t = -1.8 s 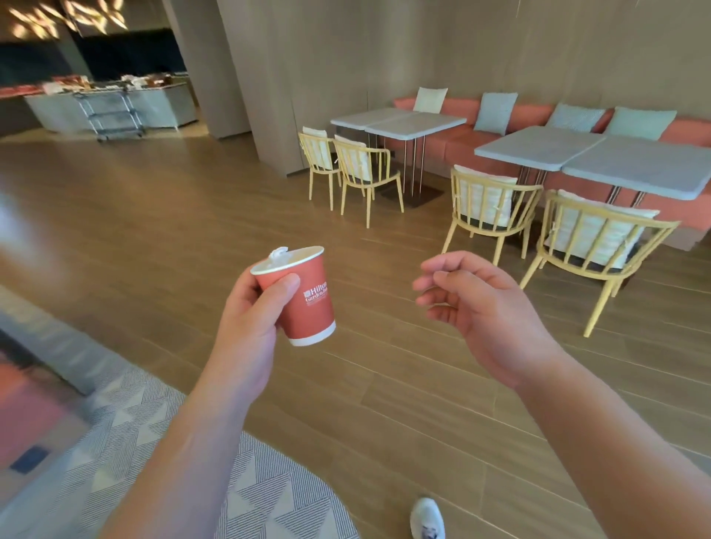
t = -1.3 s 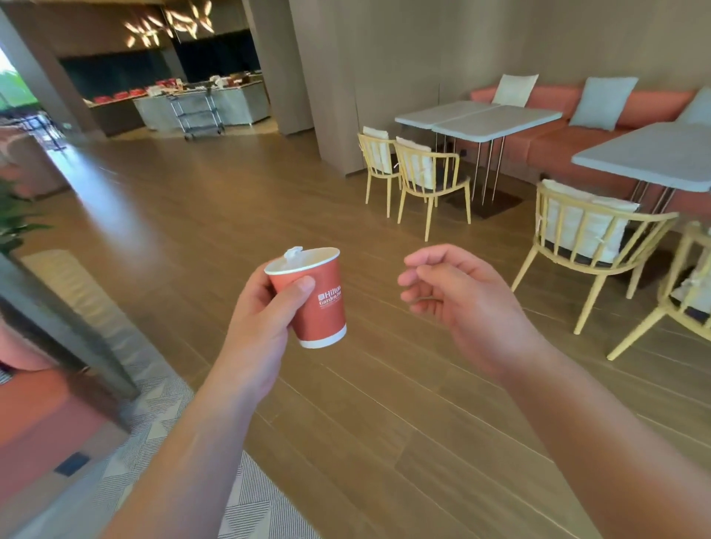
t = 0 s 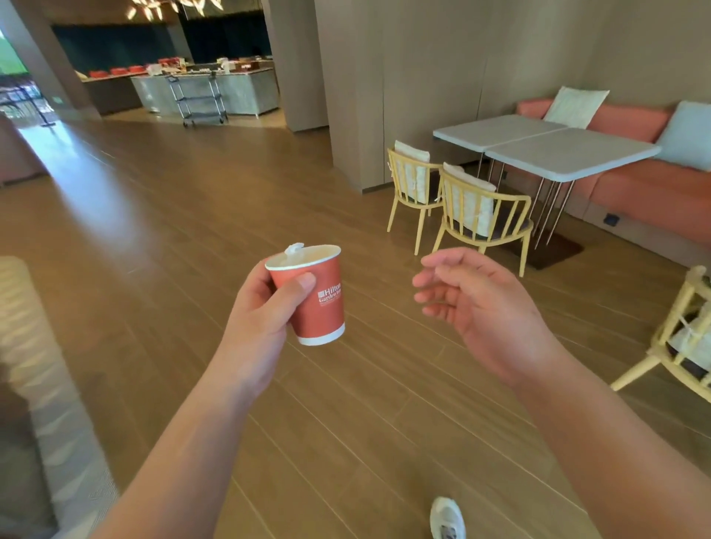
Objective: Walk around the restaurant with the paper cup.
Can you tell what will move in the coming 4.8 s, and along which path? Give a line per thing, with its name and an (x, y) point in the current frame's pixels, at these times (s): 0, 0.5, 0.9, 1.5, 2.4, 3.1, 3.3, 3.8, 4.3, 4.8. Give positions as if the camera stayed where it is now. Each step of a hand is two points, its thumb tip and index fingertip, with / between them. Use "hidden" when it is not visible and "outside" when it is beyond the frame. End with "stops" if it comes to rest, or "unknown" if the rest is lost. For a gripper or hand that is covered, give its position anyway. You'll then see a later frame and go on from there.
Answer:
red paper cup with tissue inside: (311, 296) (348, 164) (318, 148) (256, 117) (245, 91) (200, 90) (194, 87) (206, 89) (224, 77) (225, 79)
left hand: (307, 279)/(306, 250) (348, 152)/(344, 144) (315, 138)/(313, 134) (253, 108)/(254, 109) (244, 84)/(243, 84) (198, 84)/(199, 84) (192, 81)/(193, 82) (204, 83)/(206, 84) (223, 72)/(224, 72) (224, 75)/(225, 75)
right hand: (437, 272)/(421, 264) (410, 151)/(402, 143) (371, 134)/(364, 128) (291, 103)/(286, 102) (269, 85)/(264, 82) (221, 83)/(217, 82) (213, 82)/(210, 82) (222, 83)/(220, 82) (240, 71)/(238, 70) (240, 73)/(238, 73)

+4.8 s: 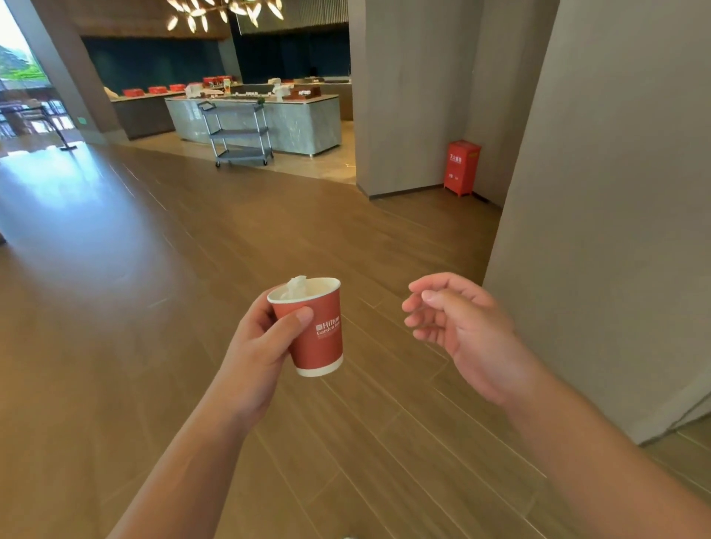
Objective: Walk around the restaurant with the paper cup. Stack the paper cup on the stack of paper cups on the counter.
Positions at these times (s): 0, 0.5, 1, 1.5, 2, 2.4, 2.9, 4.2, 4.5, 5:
red paper cup with tissue inside: (311, 327) (301, 205) (320, 168) (333, 133) (333, 117) (350, 108) (401, 103) (511, 89) (532, 93) (590, 92)
left hand: (306, 315)/(306, 283) (296, 191)/(301, 184) (320, 157)/(321, 156) (333, 124)/(334, 126) (332, 110)/(335, 111) (349, 102)/(354, 102) (401, 97)/(405, 97) (511, 84)/(520, 84) (532, 88)/(543, 89) (589, 88)/(603, 88)
right hand: (426, 296)/(408, 290) (359, 192)/(346, 185) (369, 163)/(360, 157) (373, 129)/(367, 125) (365, 118)/(360, 116) (379, 111)/(374, 108) (424, 107)/(420, 104) (522, 92)/(520, 91) (541, 93)/(538, 90) (596, 92)/(598, 91)

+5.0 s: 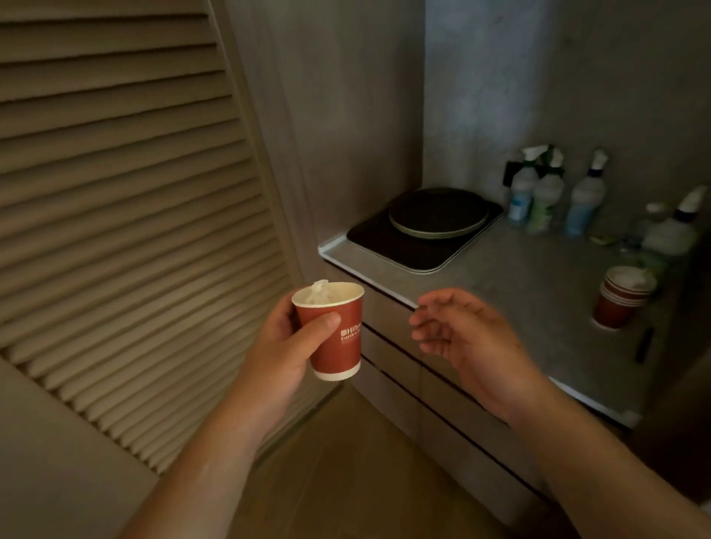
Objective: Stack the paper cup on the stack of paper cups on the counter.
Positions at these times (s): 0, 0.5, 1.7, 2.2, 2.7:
red paper cup with tissue inside: (332, 330) (381, 244) (500, 229) (579, 290) (605, 310)
left hand: (335, 324)/(326, 288) (379, 235)/(379, 221) (501, 234)/(513, 216) (581, 300)/(588, 284) (593, 323)/(608, 300)
right hand: (427, 307)/(414, 301) (452, 233)/(440, 228) (536, 217)/(528, 213) (624, 267)/(614, 259) (640, 268)/(628, 258)

